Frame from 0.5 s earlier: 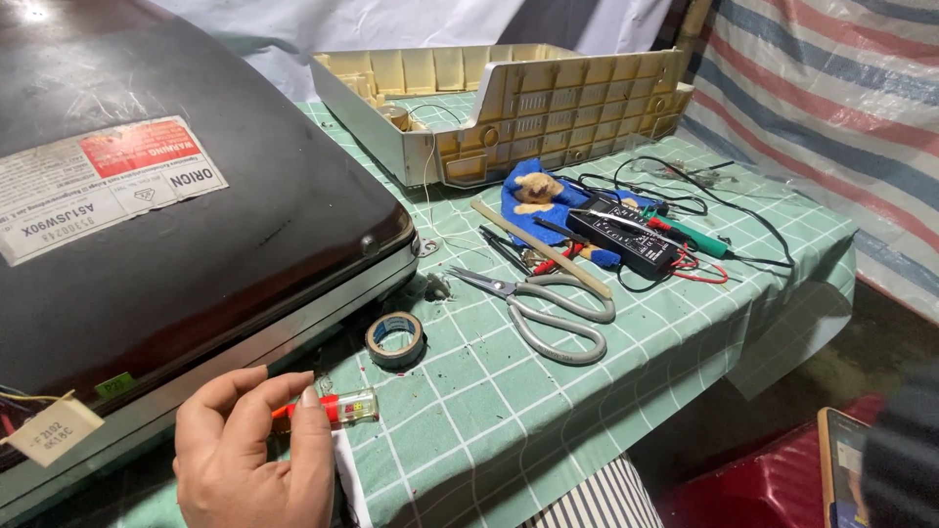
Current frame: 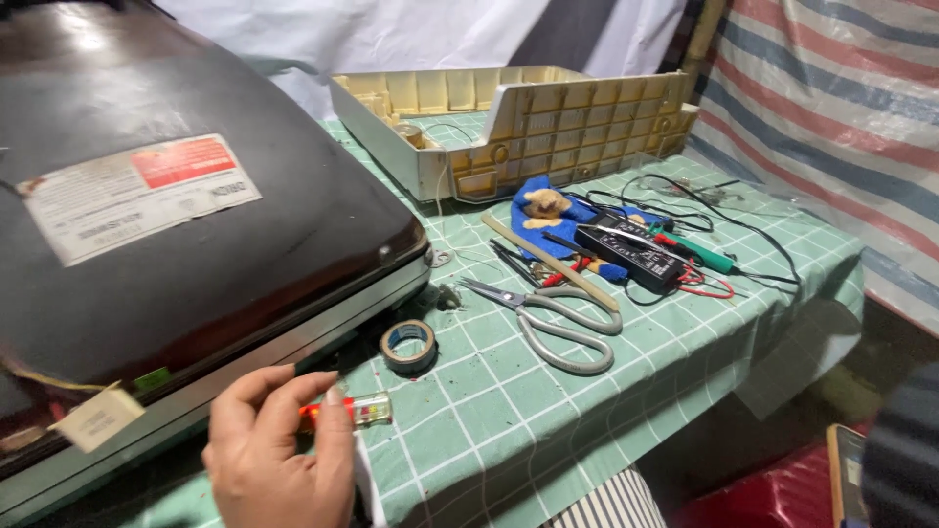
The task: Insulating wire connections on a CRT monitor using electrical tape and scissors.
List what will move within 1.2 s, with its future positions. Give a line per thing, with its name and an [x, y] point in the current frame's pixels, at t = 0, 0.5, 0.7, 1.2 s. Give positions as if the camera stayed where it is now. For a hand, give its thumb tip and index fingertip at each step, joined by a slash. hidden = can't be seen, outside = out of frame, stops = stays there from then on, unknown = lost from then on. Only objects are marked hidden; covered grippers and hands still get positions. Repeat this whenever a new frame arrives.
black electrical tape roll: [408, 348] [408, 348] [408, 348] [429, 300]
left hand: [332, 396]/[330, 381] [289, 443]/[292, 419] [291, 455]/[296, 430] [292, 435]/[295, 415]

